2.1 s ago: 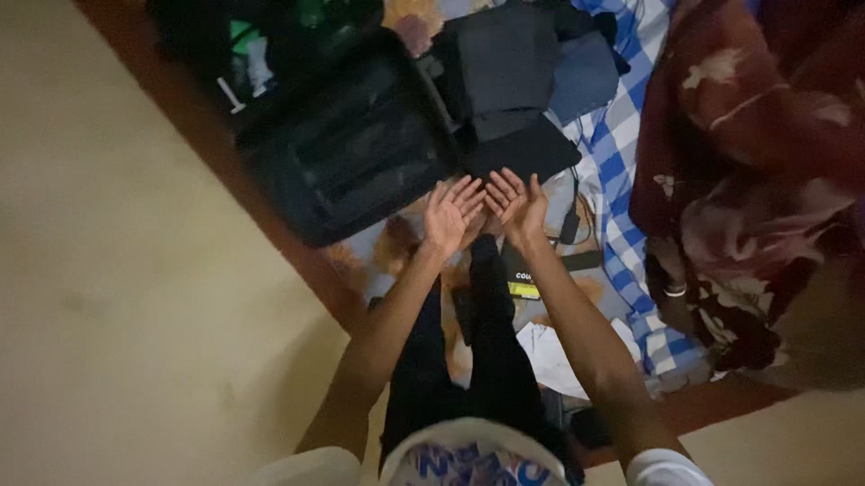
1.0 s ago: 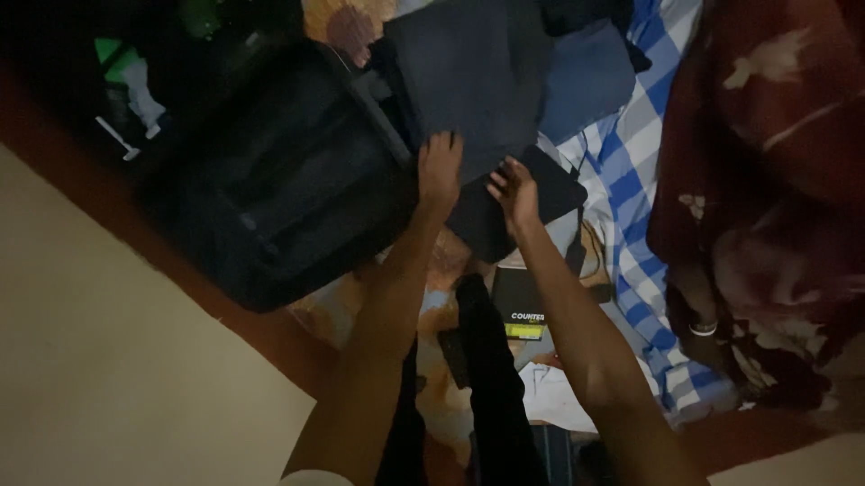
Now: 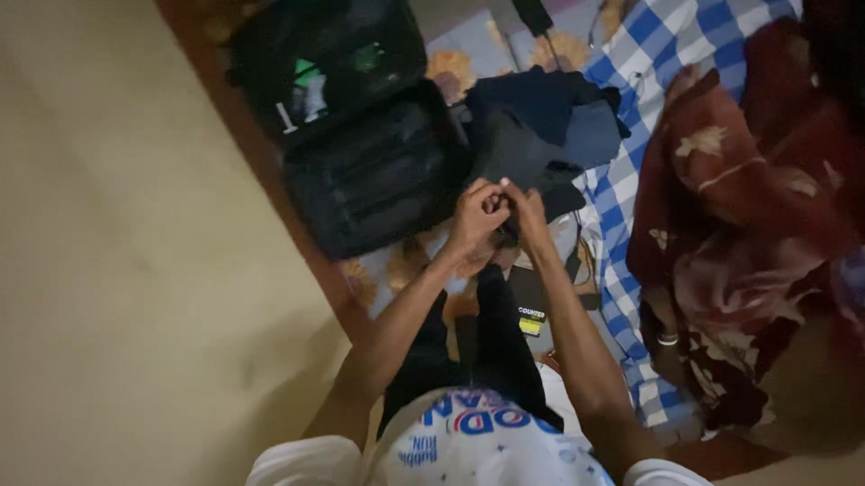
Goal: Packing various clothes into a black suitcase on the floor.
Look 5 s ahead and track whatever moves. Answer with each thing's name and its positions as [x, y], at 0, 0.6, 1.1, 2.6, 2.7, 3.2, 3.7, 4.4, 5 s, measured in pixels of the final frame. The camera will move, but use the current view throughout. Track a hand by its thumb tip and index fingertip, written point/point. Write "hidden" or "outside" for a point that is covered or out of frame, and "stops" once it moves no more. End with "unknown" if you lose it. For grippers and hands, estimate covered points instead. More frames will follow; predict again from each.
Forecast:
dark grey trousers: [516, 162] [419, 265] [371, 270] [321, 215] [330, 199] [370, 160] [362, 260] [362, 243] [357, 251]
left hand: [506, 203]/[503, 192] [418, 196]/[395, 150] [440, 217]/[396, 167] [316, 173]/[317, 151] [303, 175]/[313, 156] [398, 215]/[385, 174] [307, 199]/[338, 179] [358, 189]/[375, 181] [345, 204]/[357, 175]
right hand: [506, 184]/[502, 200] [488, 205]/[483, 200] [427, 160]/[426, 184] [424, 173]/[431, 68] [447, 176]/[451, 84] [469, 103]/[470, 82] [459, 161]/[456, 139] [447, 157]/[446, 156] [436, 156]/[451, 141]

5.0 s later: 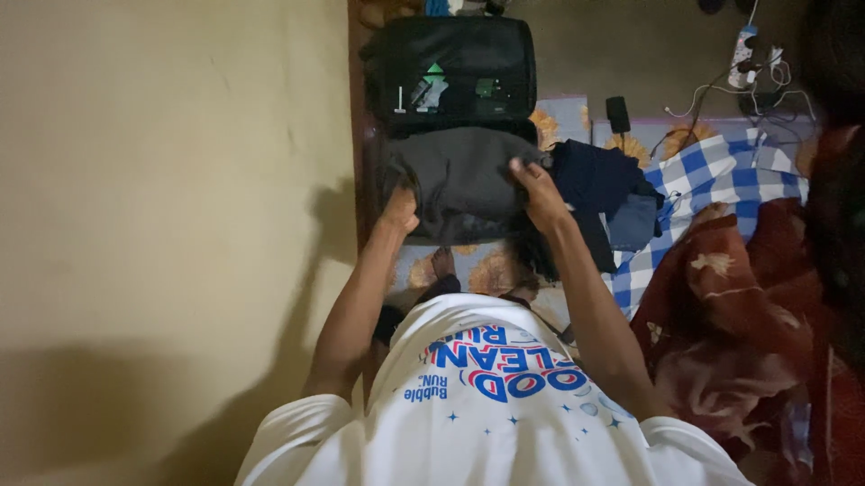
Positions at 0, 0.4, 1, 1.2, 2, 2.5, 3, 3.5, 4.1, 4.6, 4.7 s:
dark grey trousers: [462, 182] [465, 176] [473, 179] [474, 186] [483, 170] [478, 171] [475, 162] [476, 165] [483, 175] [477, 121] [476, 122]
left hand: [423, 172]/[434, 160] [409, 157]/[438, 157] [417, 161]/[415, 166] [415, 154]/[402, 154] [429, 159]/[423, 137] [440, 168]/[432, 125] [437, 158]/[432, 132] [433, 172]/[425, 149] [440, 178]/[437, 168] [500, 161]/[492, 164] [518, 170]/[515, 173]
right hand: [514, 164]/[518, 164] [514, 167]/[514, 176] [524, 164]/[520, 159] [524, 163]/[514, 167] [533, 156]/[540, 133] [524, 156]/[533, 129] [523, 170]/[528, 133] [519, 161]/[528, 126] [535, 158]/[529, 146] [505, 187]/[496, 167] [515, 182]/[501, 172]

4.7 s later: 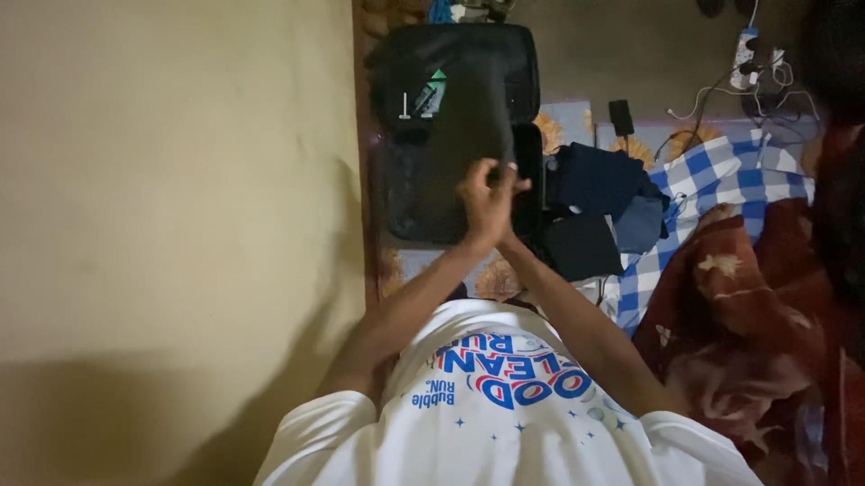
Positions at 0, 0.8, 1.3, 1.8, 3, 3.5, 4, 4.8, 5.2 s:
dark grey trousers: [470, 121] [484, 185] [465, 188] [458, 200] [470, 196] [484, 207] [458, 199] [455, 219] [453, 218]
left hand: [514, 166]/[511, 170] [453, 215]/[450, 206] [435, 181]/[436, 177] [417, 168]/[422, 170] [431, 195]/[423, 182] [431, 198]/[432, 181] [429, 192]/[425, 182] [433, 208]/[440, 203] [429, 209]/[437, 208]
right hand: [511, 181]/[497, 171] [539, 156]/[526, 164] [516, 205]/[514, 190] [493, 199]/[517, 148] [524, 186]/[525, 166] [535, 173]/[536, 165] [497, 197]/[515, 194] [484, 187]/[475, 154] [483, 184]/[483, 156]

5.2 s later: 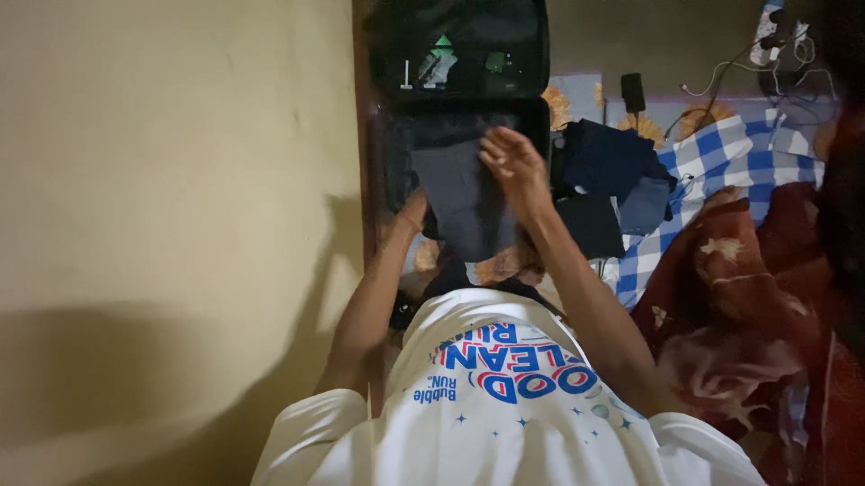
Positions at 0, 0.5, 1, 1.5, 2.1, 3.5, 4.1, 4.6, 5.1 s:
dark grey trousers: [464, 192] [468, 183] [460, 174] [487, 165] [482, 180] [463, 158] [466, 161] [461, 174] [463, 191]
left hand: [438, 179]/[447, 178] [430, 157]/[445, 154] [407, 150]/[425, 145] [487, 220]/[482, 169] [469, 185]/[466, 174] [444, 172]/[440, 183] [463, 198]/[451, 176] [500, 197]/[489, 168] [431, 208]/[413, 209]
right hand: [499, 159]/[500, 128] [537, 152]/[517, 164] [504, 182]/[505, 165] [499, 172]/[504, 159] [460, 222]/[483, 168] [481, 216]/[486, 205] [477, 206]/[474, 183] [485, 196]/[484, 178] [488, 197]/[486, 191]

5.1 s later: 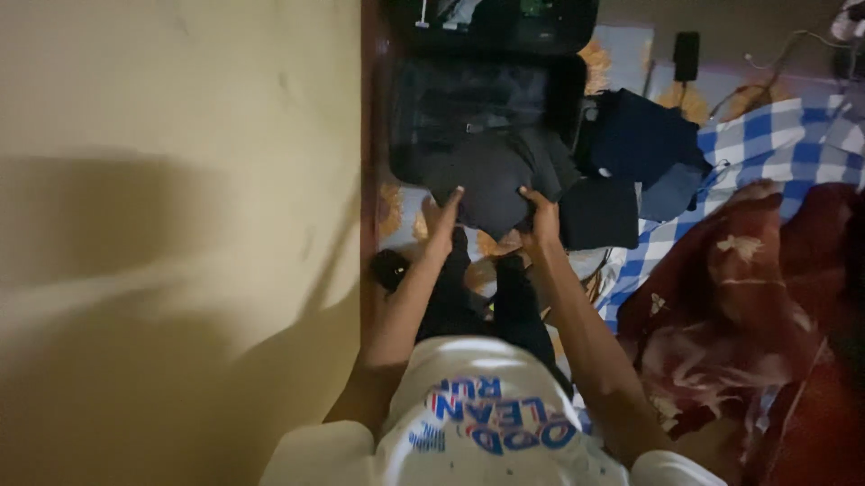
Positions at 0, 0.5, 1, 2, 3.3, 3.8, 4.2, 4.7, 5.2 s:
dark grey trousers: [497, 178] [468, 151] [420, 98] [419, 117] [450, 100] stops
navy blue garment: [641, 138] [641, 138] [641, 138] [641, 138] [641, 138] [641, 138] [608, 130] [612, 105] [578, 89]
left hand: [459, 187]/[438, 183] [447, 169]/[436, 178] [409, 129]/[388, 115] [403, 146]/[400, 110] [497, 167]/[509, 148] [555, 162]/[558, 164] [583, 136]/[564, 116] [593, 118]/[580, 118] [584, 109]/[573, 116]
right hand: [525, 188]/[524, 177] [485, 169]/[485, 163] [434, 149]/[434, 146] [444, 165]/[447, 130] [532, 134]/[519, 133] [573, 155]/[556, 154] [591, 146]/[595, 145] [576, 144]/[597, 137] [576, 142]/[591, 112]

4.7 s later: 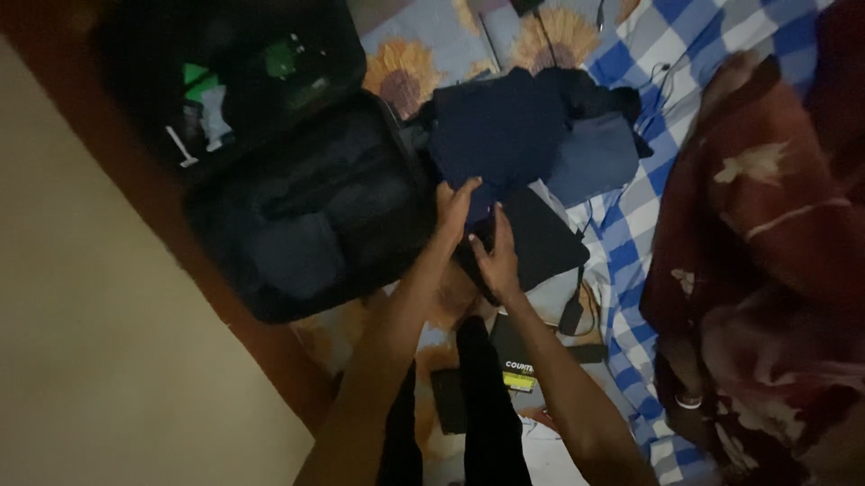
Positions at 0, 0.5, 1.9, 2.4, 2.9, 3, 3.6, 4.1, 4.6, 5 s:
navy blue garment: [497, 135] [408, 207] [362, 423] [381, 377] [365, 370] [353, 384] [357, 366] [352, 387] [324, 428] [281, 445]
left hand: [478, 179]/[467, 178] [432, 234]/[431, 236] [335, 377]/[347, 315] [339, 349]/[279, 288] [314, 323]/[301, 297] [304, 329]/[296, 307] [289, 354]/[281, 338] [256, 402]/[257, 395] [267, 408]/[266, 409] [324, 470]/[322, 482]
right hand: [471, 234]/[495, 203] [456, 261]/[447, 225] [438, 344]/[439, 300] [450, 280]/[472, 255] [451, 302]/[448, 247] [460, 304]/[430, 268] [447, 243]/[427, 240] [430, 244]/[415, 232] [387, 283]/[391, 256] [360, 282]/[374, 274]

